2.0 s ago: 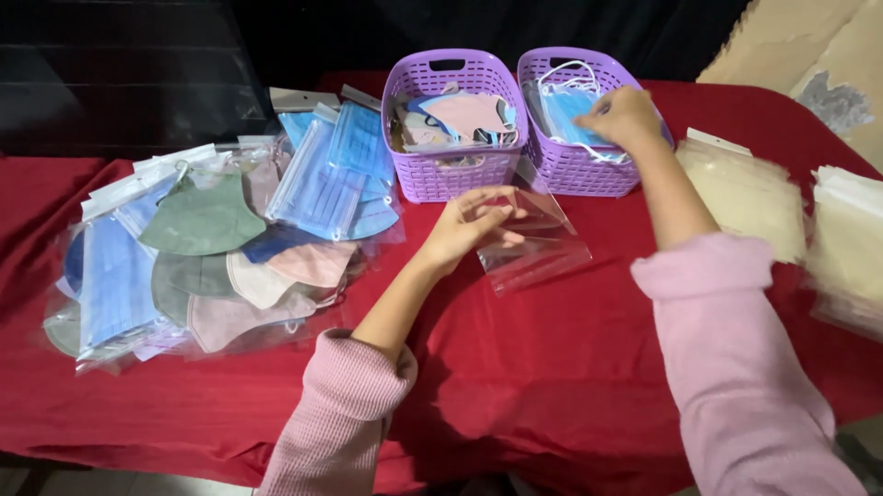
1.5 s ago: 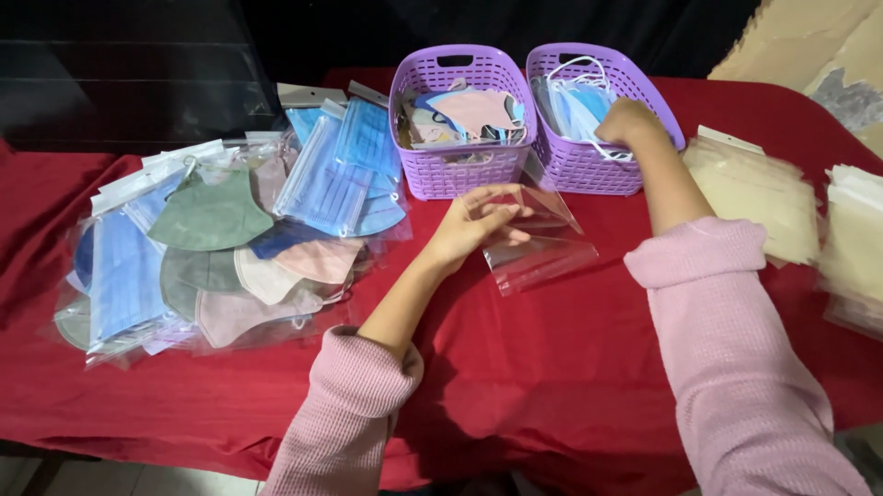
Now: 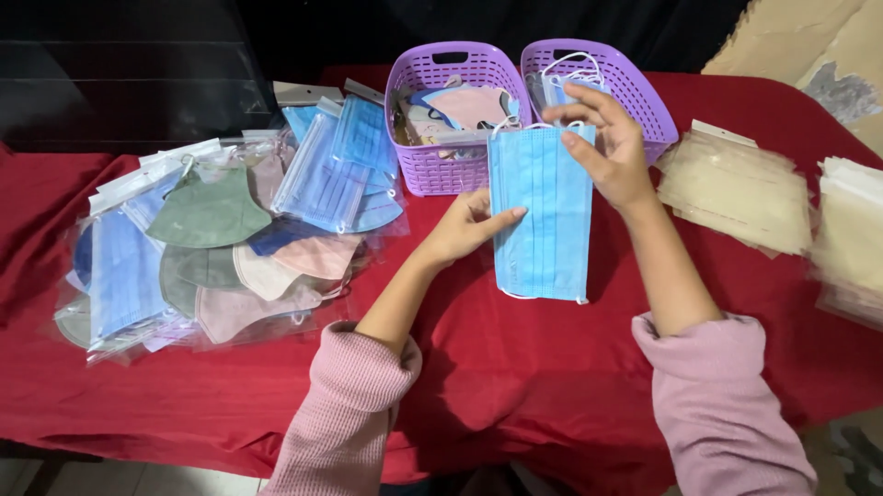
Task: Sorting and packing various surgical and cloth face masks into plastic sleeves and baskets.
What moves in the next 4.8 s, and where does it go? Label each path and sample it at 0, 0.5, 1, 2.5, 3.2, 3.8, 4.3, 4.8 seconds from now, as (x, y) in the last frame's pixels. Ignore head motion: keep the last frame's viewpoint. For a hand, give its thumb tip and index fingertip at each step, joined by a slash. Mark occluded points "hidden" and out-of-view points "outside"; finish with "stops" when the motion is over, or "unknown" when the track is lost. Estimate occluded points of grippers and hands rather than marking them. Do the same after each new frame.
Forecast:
clear plastic sleeve with white header: (476, 154) (462, 157) (451, 163) (448, 160) (439, 162) (455, 174) (448, 177) (443, 179)
bright blue surgical masks: (542, 212) (538, 187) (608, 206) (563, 245) (565, 220) (532, 182) (512, 166) (521, 170)
left hand: (534, 207)/(524, 214) (517, 199)/(511, 168) (487, 184)/(465, 134) (510, 203)/(482, 127) (506, 199)/(477, 134) (484, 187)/(444, 131) (470, 173)/(426, 129) (478, 175)/(444, 142)
right hand: (560, 133)/(563, 83) (552, 153)/(560, 142) (614, 163)/(616, 148) (541, 199)/(530, 175) (567, 199)/(565, 187) (564, 202)/(566, 183) (560, 192)/(561, 173) (577, 208)/(581, 192)

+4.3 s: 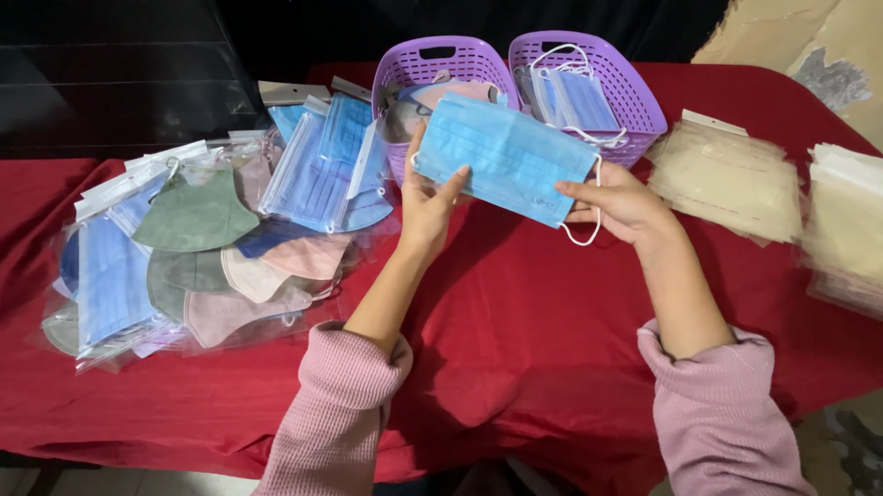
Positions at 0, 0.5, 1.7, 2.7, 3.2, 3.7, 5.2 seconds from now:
clear plastic sleeve with white header: (441, 172) (436, 174) (458, 158) (452, 160) (454, 158) (437, 143) (460, 165)
bright blue surgical masks: (505, 160) (514, 163) (492, 160) (476, 163) (476, 167) (452, 151) (470, 168)
left hand: (463, 168)/(418, 124) (471, 170)/(436, 137) (499, 192)/(490, 170) (512, 213)/(509, 201) (518, 226)/(517, 211) (488, 188)/(494, 177) (495, 196)/(496, 193)
right hand: (553, 184)/(554, 165) (571, 200)/(575, 184) (552, 199)/(556, 182) (536, 200)/(536, 188) (516, 202)/(520, 188) (547, 178)/(540, 175) (542, 189)/(548, 182)

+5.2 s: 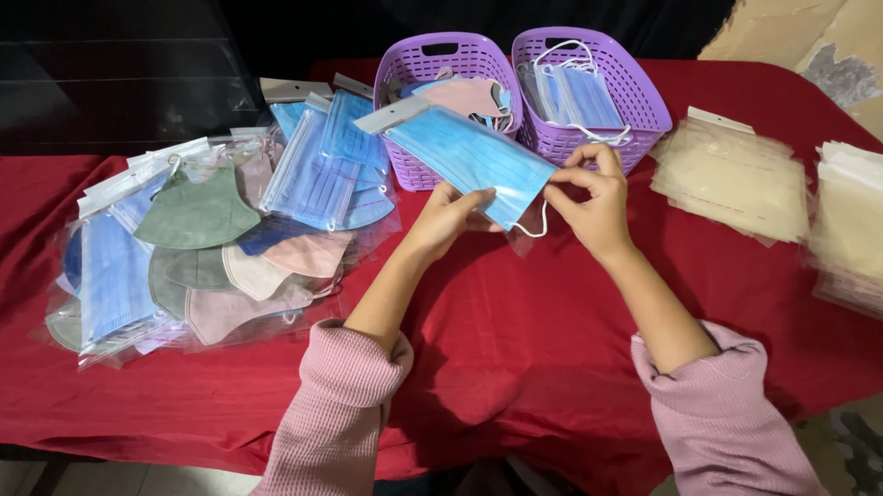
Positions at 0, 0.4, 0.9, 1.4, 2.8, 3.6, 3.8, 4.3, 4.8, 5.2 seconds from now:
clear plastic sleeve with white header: (462, 160) (477, 167) (519, 148) (516, 148) (506, 149) (512, 156) (510, 156) (490, 147) (319, 79) (301, 133)
bright blue surgical masks: (472, 163) (487, 170) (522, 154) (518, 142) (509, 149) (515, 158) (515, 159) (494, 155) (327, 88) (308, 139)
left hand: (496, 191)/(497, 188) (507, 208)/(510, 204) (555, 255)/(544, 183) (506, 201)/(510, 196) (495, 193)/(500, 199) (498, 180)/(453, 172) (521, 195)/(500, 184) (502, 193)/(489, 177) (328, 153)/(282, 131) (354, 184)/(328, 161)
right hand: (544, 184)/(550, 177) (556, 178)/(568, 156) (580, 164)/(571, 167) (556, 184)/(551, 167) (551, 194)/(540, 182) (558, 191)/(549, 184) (558, 195)/(545, 189) (525, 201)/(545, 153) (568, 168)/(587, 191) (572, 193)/(588, 186)

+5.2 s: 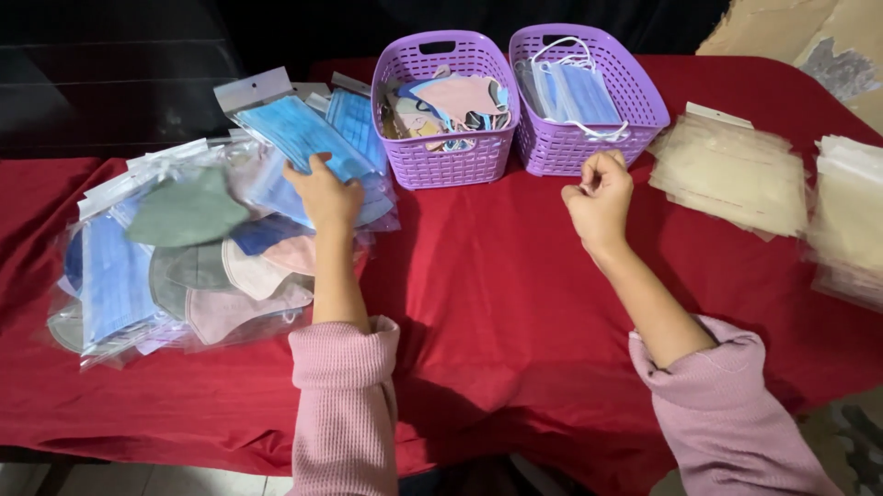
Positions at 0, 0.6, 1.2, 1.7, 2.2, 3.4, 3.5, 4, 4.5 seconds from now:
clear plastic sleeve with white header: (301, 135) (311, 138) (320, 147) (314, 153) stops
bright blue surgical masks: (308, 141) (318, 144) (326, 153) (321, 158) stops
clear plastic sleeve with white header: (716, 160) (716, 160) (698, 158) (719, 135) (599, 177) (455, 151) (451, 157) (446, 165) (441, 174)
pale blue surgical masks: (578, 95) (578, 95) (578, 95) (578, 95) (578, 95) (570, 92) (566, 90) (574, 96) (614, 63)
left hand: (354, 186)/(329, 162) (378, 176)/(345, 138) (388, 163)/(355, 131) (389, 147)/(356, 122) (484, 183)/(507, 192) (444, 163)/(433, 126) (448, 165)/(435, 121) (443, 166)/(413, 122) (448, 164)/(453, 141)
right hand: (574, 193)/(591, 186) (665, 152)/(680, 150) (692, 180)/(702, 189) (749, 143)/(729, 154) (530, 183)/(526, 181) (556, 127)/(595, 107) (555, 133)/(593, 118) (598, 102)/(613, 92) (664, 30)/(666, 34)

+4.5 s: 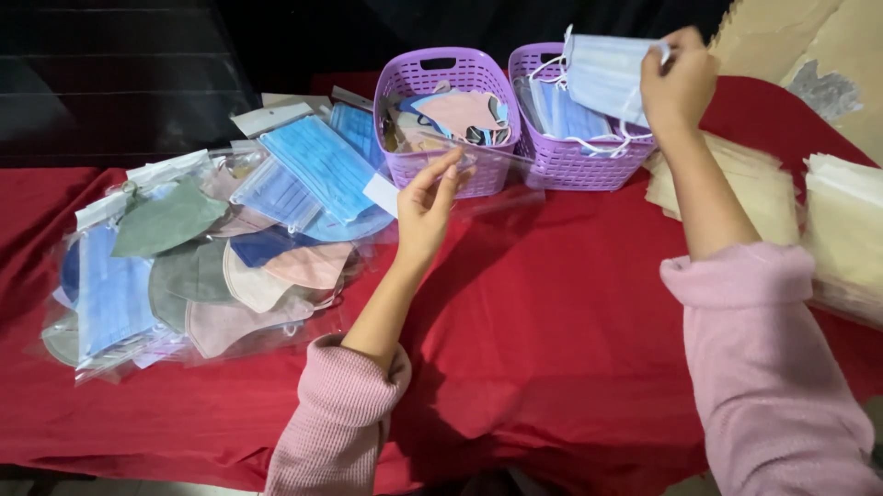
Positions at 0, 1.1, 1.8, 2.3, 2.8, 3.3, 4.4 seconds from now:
pale blue surgical masks: (613, 79) (500, 222) (523, 226) (523, 229) (519, 234) (506, 214) (606, 187)
left hand: (454, 173)/(459, 151) (503, 194)/(498, 188) (513, 207)/(514, 217) (512, 215)/(516, 223) (512, 209)/(516, 219) (495, 186)/(498, 208) (470, 174)/(463, 142)
right hand: (660, 48)/(662, 51) (502, 197)/(499, 171) (570, 125)/(523, 135) (543, 147)/(506, 153) (525, 186)/(507, 166) (551, 156)/(535, 158) (629, 130)/(608, 125)

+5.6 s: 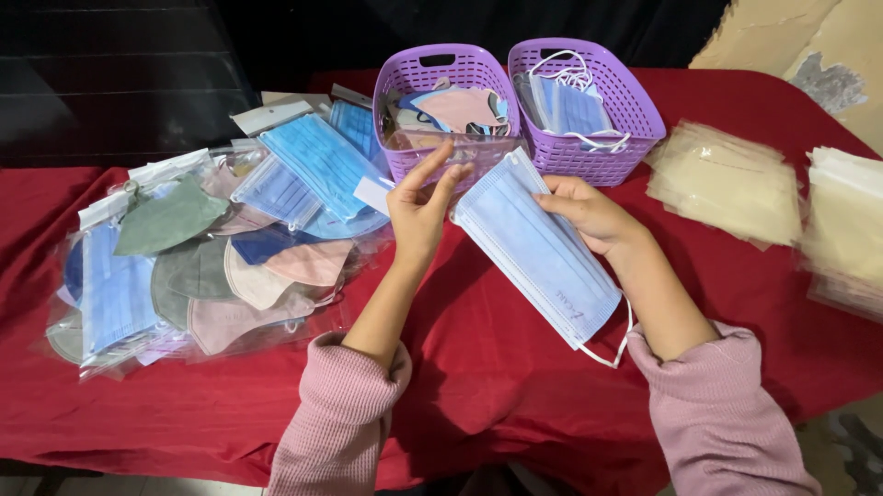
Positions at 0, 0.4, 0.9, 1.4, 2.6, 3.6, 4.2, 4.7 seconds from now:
clear plastic sleeve with white header: (439, 176) (432, 179) (435, 174) (435, 172) (442, 171) (452, 166) (419, 140) (450, 141)
pale blue surgical masks: (537, 248) (533, 237) (535, 226) (537, 227) (518, 219) (516, 215) (467, 153) (483, 148)
left hand: (460, 169)/(450, 144) (461, 171)/(449, 141) (471, 191)/(454, 136) (450, 174)/(442, 128) (475, 187)/(473, 151) (473, 179)/(473, 170) (416, 165)/(417, 162) (483, 183)/(475, 174)
right hand: (526, 198)/(517, 202) (527, 184)/(514, 178) (535, 172)/(526, 165) (537, 167)/(530, 165) (534, 166)/(524, 172) (525, 183)/(549, 174) (512, 187)/(516, 173) (511, 191)/(524, 173)

